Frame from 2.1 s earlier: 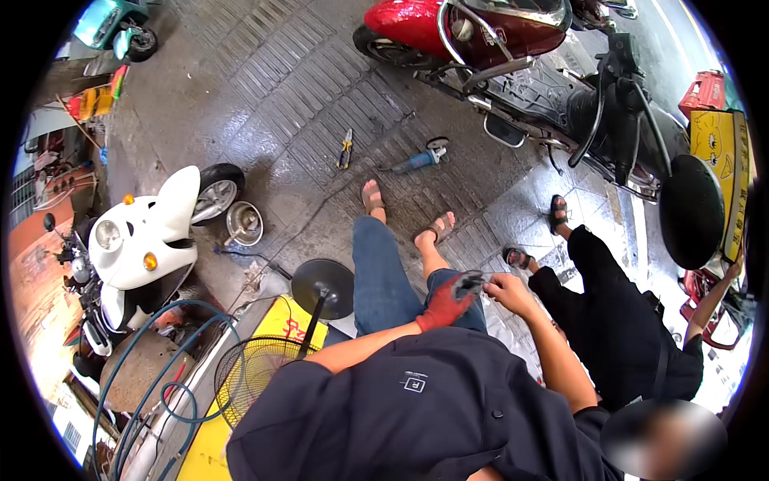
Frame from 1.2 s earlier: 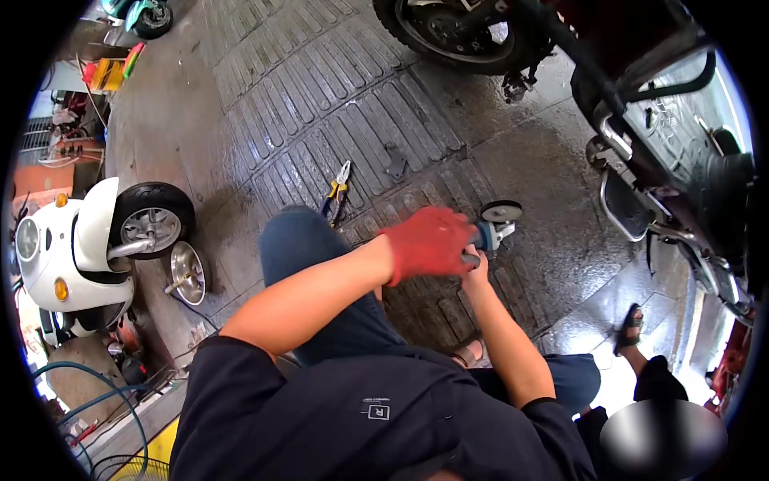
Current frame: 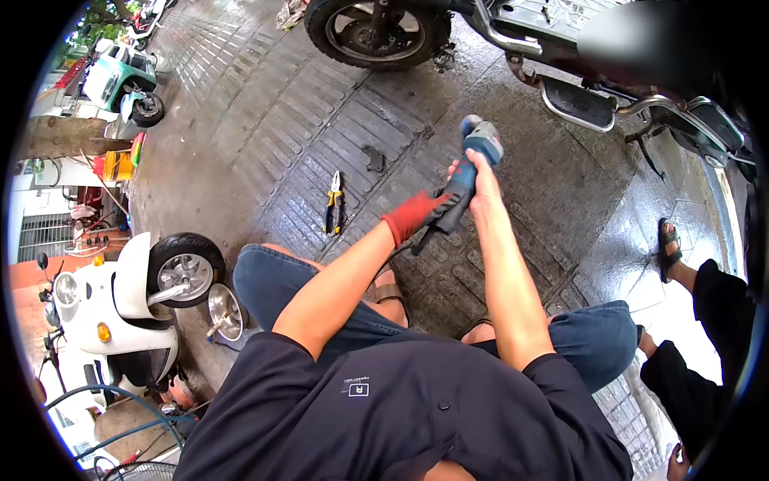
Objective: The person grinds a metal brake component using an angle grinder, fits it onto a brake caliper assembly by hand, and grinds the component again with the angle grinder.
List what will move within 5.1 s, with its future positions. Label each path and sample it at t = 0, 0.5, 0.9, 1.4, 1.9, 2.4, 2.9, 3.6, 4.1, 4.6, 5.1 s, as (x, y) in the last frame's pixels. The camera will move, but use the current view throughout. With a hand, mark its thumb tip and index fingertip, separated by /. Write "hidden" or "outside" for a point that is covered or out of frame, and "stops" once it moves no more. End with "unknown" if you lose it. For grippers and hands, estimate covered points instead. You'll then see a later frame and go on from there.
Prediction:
blue angle grinder: (466, 173) (475, 184) (482, 179) (479, 175) (461, 183) (450, 199) (426, 205) (410, 208) (402, 209) (397, 210) (395, 210)
dark metal brake bracket: (374, 159) (374, 159) (374, 159) (374, 159) (374, 159) (377, 162) (406, 204) (404, 203) (408, 202) stops
left hand: (448, 195)/(437, 206) (446, 223)/(456, 231) (446, 214)/(456, 221) (446, 220)/(456, 225) (333, 147)/(334, 137) (364, 161)/(364, 144) (393, 205)/(397, 207) (404, 201)/(397, 197) stops
right hand: (468, 151)/(463, 156) (484, 155)/(485, 160) (496, 154)/(493, 160) (485, 154)/(487, 156) (473, 166)/(474, 169) (473, 199)/(476, 201) (436, 207)/(449, 205) (420, 216)/(443, 211) (415, 217)/(440, 212) stops

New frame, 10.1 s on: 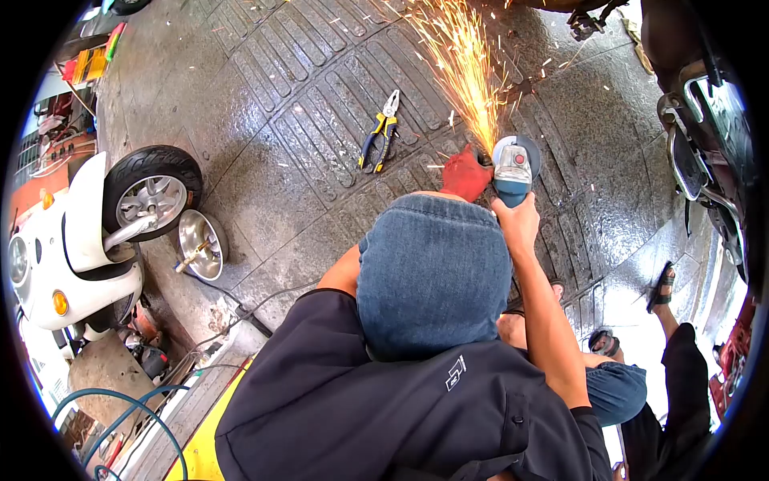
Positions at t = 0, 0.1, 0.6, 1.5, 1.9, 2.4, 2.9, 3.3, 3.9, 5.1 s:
left hand: (494, 169)/(472, 150) (495, 168)/(472, 150) (495, 165)/(469, 149) (480, 149)/(463, 146) (487, 158)/(475, 149) stops

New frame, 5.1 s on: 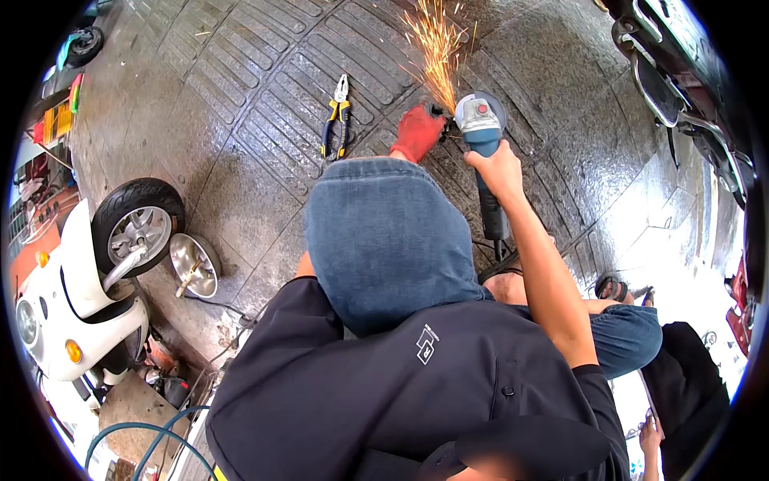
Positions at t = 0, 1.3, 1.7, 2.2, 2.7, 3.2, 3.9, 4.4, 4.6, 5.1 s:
blue angle grinder: (485, 158) (490, 159) (506, 153) (525, 126) (510, 115) (488, 99) (316, 72) (315, 75) (315, 74) (325, 64)
dark metal brake bracket: (447, 121) (443, 119) (458, 111) (458, 111) (458, 111) (458, 111) (458, 111) (457, 108) (461, 107) (511, 108)
left hand: (444, 118)/(428, 113) (442, 121)/(426, 107) (441, 110)/(426, 90) (482, 182)/(488, 135) (466, 170)/(479, 125) (460, 134)/(478, 151) (323, 117)/(300, 105) (320, 121)/(291, 106) (323, 117)/(291, 101) (474, 94)/(469, 66)
right hand: (470, 156)/(496, 151) (475, 154)/(499, 151) (497, 141)/(508, 141) (533, 95)/(528, 102) (521, 84)/(515, 93) (498, 71)/(479, 77) (492, 134)/(494, 136) (465, 130)/(478, 123) (464, 124)/(478, 119) (521, 123)/(532, 123)

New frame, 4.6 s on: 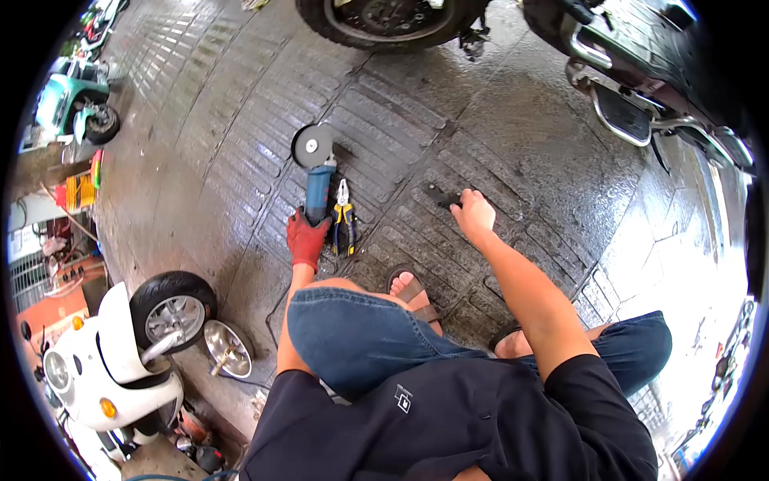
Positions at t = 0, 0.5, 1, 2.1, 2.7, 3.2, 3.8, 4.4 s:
dark metal brake bracket: (445, 197) (480, 197) (577, 187) (697, 241) (695, 187) (718, 184) (665, 123) (592, 101)
brake caliper assembly: (473, 42) (473, 42) (473, 42) (498, 60) (483, 101) (568, 114) (524, 99) (529, 96)
left hand: (330, 221)/(301, 208) (452, 186)/(444, 159) (530, 144)/(539, 155) (495, 33)/(510, 42) (508, 120)/(516, 119) (561, 80)/(582, 91) (552, 125)/(523, 82) (558, 133)/(505, 63)
right hand: (453, 208)/(465, 199) (497, 201)/(508, 197) (567, 206)/(580, 190) (657, 251)/(655, 249) (669, 197)/(659, 199) (679, 167)/(675, 172) (635, 123)/(634, 133) (597, 107)/(587, 98)

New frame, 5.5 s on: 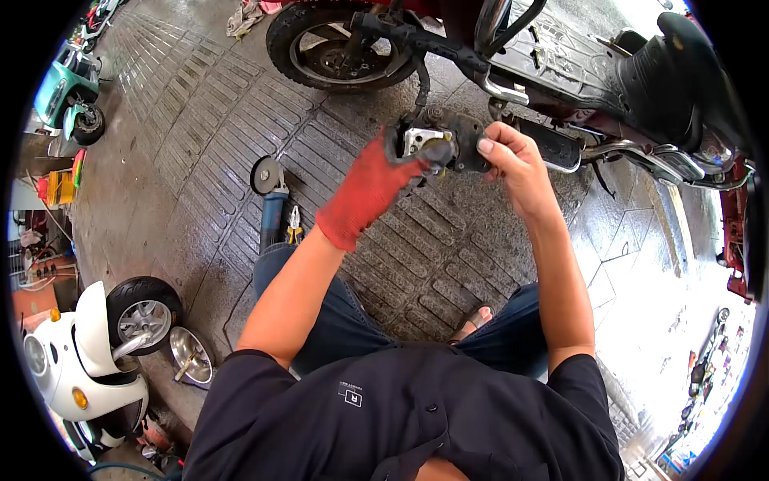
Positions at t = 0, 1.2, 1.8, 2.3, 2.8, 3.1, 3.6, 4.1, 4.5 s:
dark metal brake bracket: (467, 144) (472, 146) (476, 140) (477, 138) (471, 144) (466, 146) (471, 147) (458, 146) (485, 156)
brake caliper assembly: (424, 144) (433, 149) (439, 145) (441, 144) (432, 150) (427, 154) (434, 156) (437, 134) (452, 139)
left hand: (433, 155)/(423, 135) (437, 159)/(433, 129) (445, 154)/(445, 138) (446, 150)/(445, 141) (434, 158)/(433, 130) (412, 138)/(425, 132) (421, 128)/(436, 130) (412, 107)/(464, 118) (423, 120)/(466, 125)
right hand: (481, 141)/(483, 151) (483, 146)/(495, 155) (486, 154)/(494, 153) (490, 152)/(491, 150) (482, 159)/(494, 152) (478, 162)/(495, 152) (482, 165)/(500, 157) (528, 149)/(525, 153) (478, 183)/(509, 153)

